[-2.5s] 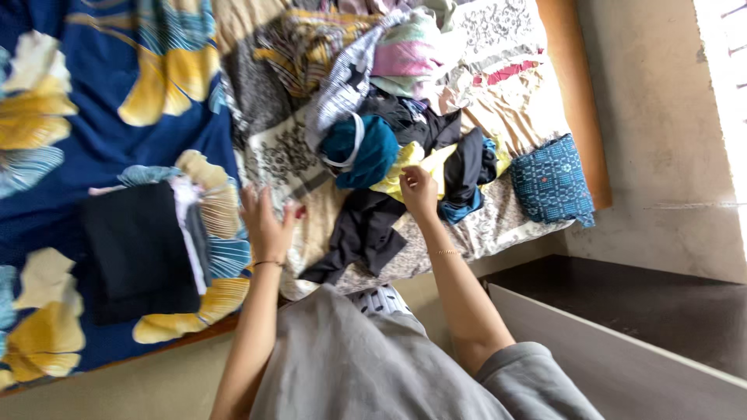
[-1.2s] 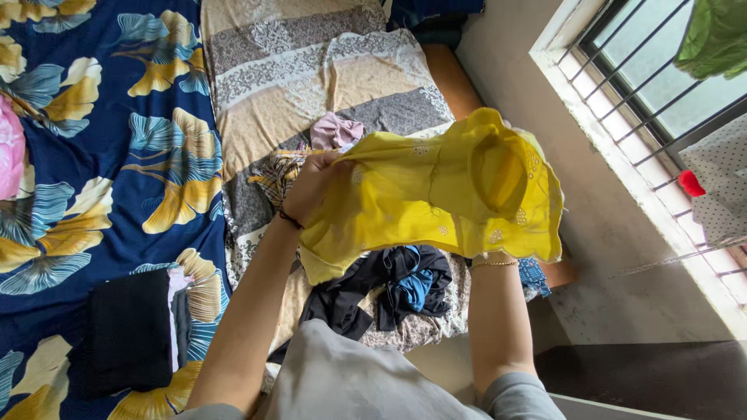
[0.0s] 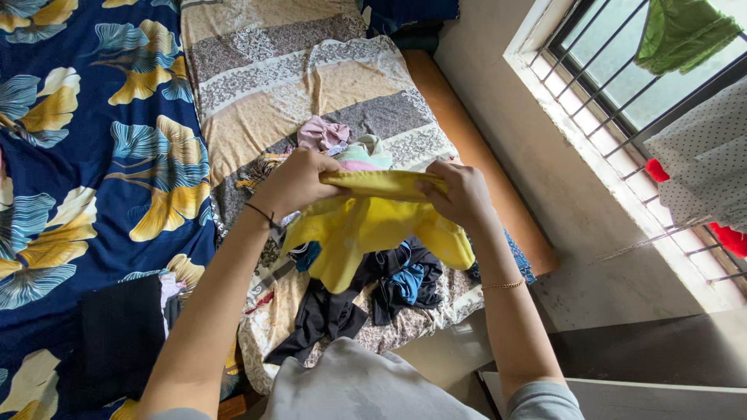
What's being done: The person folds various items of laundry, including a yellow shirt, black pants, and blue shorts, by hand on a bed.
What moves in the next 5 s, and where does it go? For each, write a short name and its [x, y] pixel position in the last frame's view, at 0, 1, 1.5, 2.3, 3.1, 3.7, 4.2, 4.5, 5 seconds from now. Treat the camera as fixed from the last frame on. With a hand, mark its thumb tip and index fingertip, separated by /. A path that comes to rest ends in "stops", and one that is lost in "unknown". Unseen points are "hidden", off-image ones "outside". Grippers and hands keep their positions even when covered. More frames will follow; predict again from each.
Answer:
yellow garment: [376, 216] [365, 232] [359, 233] [357, 222] [352, 259] [355, 210] [355, 224] [336, 210] [331, 263]
left hand: [346, 198]/[339, 187] [390, 189]/[387, 146] [373, 165]/[368, 166] [341, 174]/[308, 135] [370, 202]/[376, 192] [345, 209]/[348, 198] [341, 220]/[348, 212] [324, 204]/[334, 202] [324, 263]/[306, 240]
right hand: [421, 183]/[428, 179] [396, 181]/[381, 164] [383, 208]/[390, 196] [374, 188]/[368, 183] [361, 229]/[356, 168] [363, 192]/[363, 188] [373, 197]/[367, 197] [395, 213]/[372, 223] [353, 246]/[343, 242]

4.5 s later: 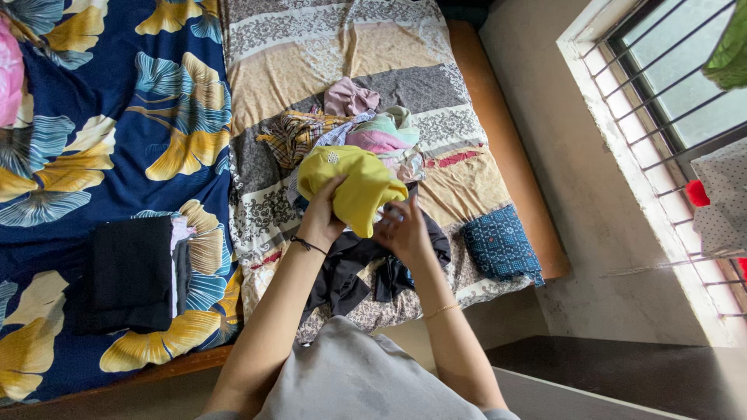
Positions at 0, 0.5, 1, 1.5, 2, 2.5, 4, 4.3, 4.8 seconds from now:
yellow garment: [353, 184] [336, 235] [228, 195] [145, 160] [119, 155] [114, 164] stops
blue and black T-shirt: [397, 275] [397, 275] [397, 275] [397, 275] [397, 275] [397, 275] [414, 243] [436, 218] [365, 230]
left hand: [343, 177]/[352, 176] [333, 238]/[317, 211] [224, 220]/[220, 212] [129, 171]/[136, 162] [112, 167]/[81, 151] [129, 187]/[93, 163] [401, 286]/[400, 281] [428, 252]/[436, 240] [271, 171]/[260, 10]
right hand: [414, 198]/[387, 204] [364, 224]/[354, 218] [260, 199]/[263, 186] [183, 192]/[189, 183] [131, 188]/[130, 157] [175, 195]/[182, 167] [419, 311]/[424, 302] [416, 262]/[429, 252] [315, 215]/[364, 168]

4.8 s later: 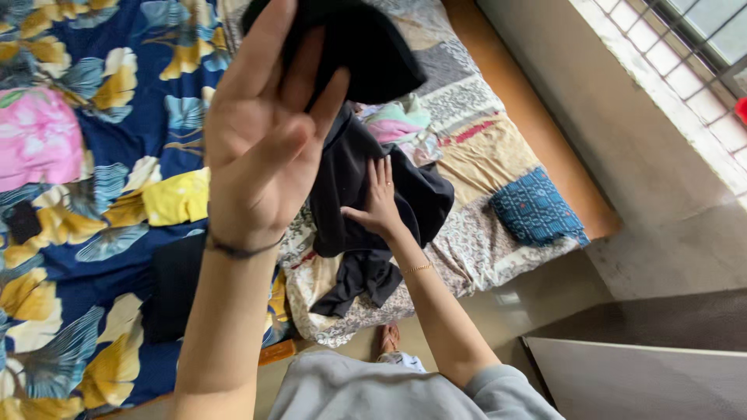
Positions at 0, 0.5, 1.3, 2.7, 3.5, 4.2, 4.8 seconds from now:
blue and black T-shirt: [368, 175] [309, 224] [478, 229] [523, 150] [492, 155] [523, 175] [439, 174]
left hand: [299, 139]/[278, 40] [307, 109]/[276, 29] [454, 238]/[462, 230] [432, 129]/[432, 122] [415, 83]/[413, 85] [468, 195]/[468, 188] [403, 220]/[400, 205]
right hand: [341, 203]/[377, 155] [378, 192]/[379, 186] [528, 178]/[508, 149] [627, 74]/[623, 68] [596, 78]/[595, 75] [580, 97]/[577, 103] [511, 178]/[515, 175]

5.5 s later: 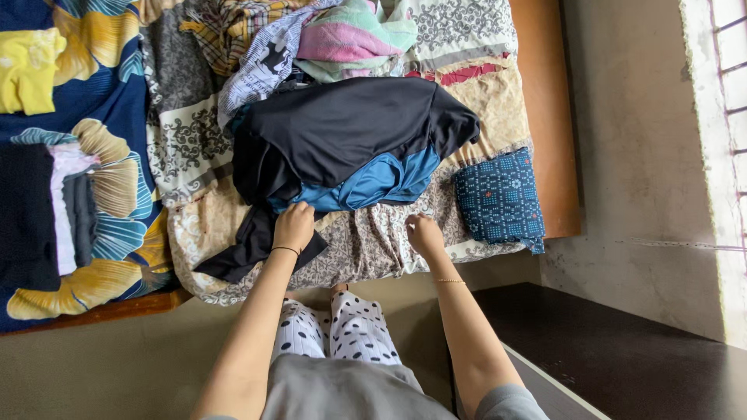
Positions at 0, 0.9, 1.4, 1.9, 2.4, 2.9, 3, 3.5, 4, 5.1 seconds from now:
blue and black T-shirt: [348, 142] [356, 129] [365, 147] [355, 183] [380, 182] [421, 337] [385, 319] [415, 236] [365, 255] [417, 249]
left hand: [312, 214]/[310, 215] [356, 199]/[367, 183] [328, 153]/[326, 129] [191, 43]/[187, 31] outside outside outside [497, 104]/[474, 78] unknown
right hand: [410, 227]/[408, 224] [400, 180]/[396, 173] [480, 158]/[484, 147] [566, 145]/[553, 107] outside unknown

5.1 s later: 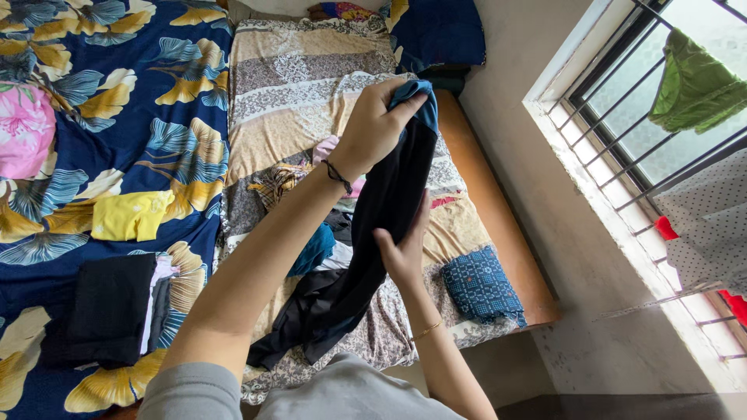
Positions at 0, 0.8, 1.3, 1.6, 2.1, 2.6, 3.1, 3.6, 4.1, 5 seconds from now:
blue and black T-shirt: [391, 198] [366, 243] [360, 259] [365, 239] [345, 262] [347, 260] [348, 249] [376, 254] [446, 183] [408, 286]
left hand: [425, 95]/[423, 105] [394, 124]/[377, 115] [291, 257]/[325, 268] [288, 251]/[342, 228] [339, 223]/[359, 204] [359, 217]/[339, 211] [320, 216]/[318, 215] [363, 225]/[356, 218] [428, 196]/[426, 186] [377, 334]/[366, 337]
right hand: [378, 229]/[425, 193] [391, 230]/[372, 228] [395, 218]/[373, 218] [413, 201]/[390, 199] [393, 215]/[406, 193] [336, 248]/[347, 216] [402, 221]/[371, 231] [406, 226]/[403, 224] [482, 217]/[483, 204] [424, 348]/[425, 352]

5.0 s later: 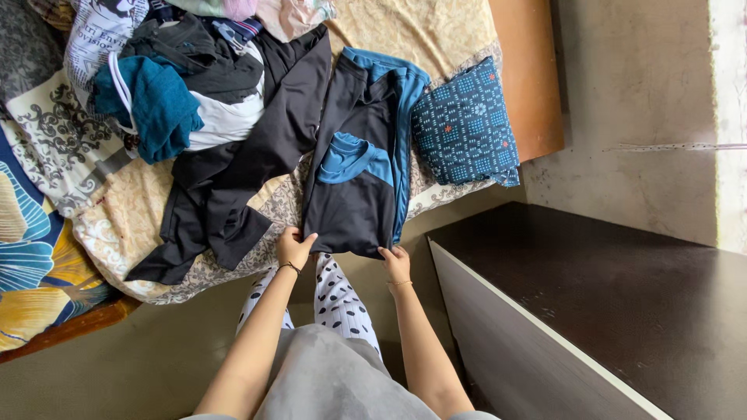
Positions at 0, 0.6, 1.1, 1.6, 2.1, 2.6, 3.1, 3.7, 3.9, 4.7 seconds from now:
blue and black T-shirt: [362, 157] [369, 153] [369, 155] [363, 180] [357, 223] [164, 261] [203, 271] [460, 198] [463, 164] [482, 166]
left hand: [318, 233]/[303, 236] [322, 187]/[312, 184] [331, 196]/[323, 193] [323, 192]/[313, 184] [334, 215]/[341, 218] [127, 280]/[130, 236] [168, 310]/[157, 267] [423, 196]/[414, 182] [425, 183]/[400, 167] [262, 200]/[244, 188]
right hand: [380, 245]/[383, 246] [394, 201]/[413, 191] [372, 201]/[369, 185] [388, 180]/[388, 156] [368, 224]/[363, 221] [199, 232]/[199, 215] [263, 248]/[248, 223] [481, 204]/[487, 189] [496, 188]/[526, 187] [378, 194]/[389, 151]

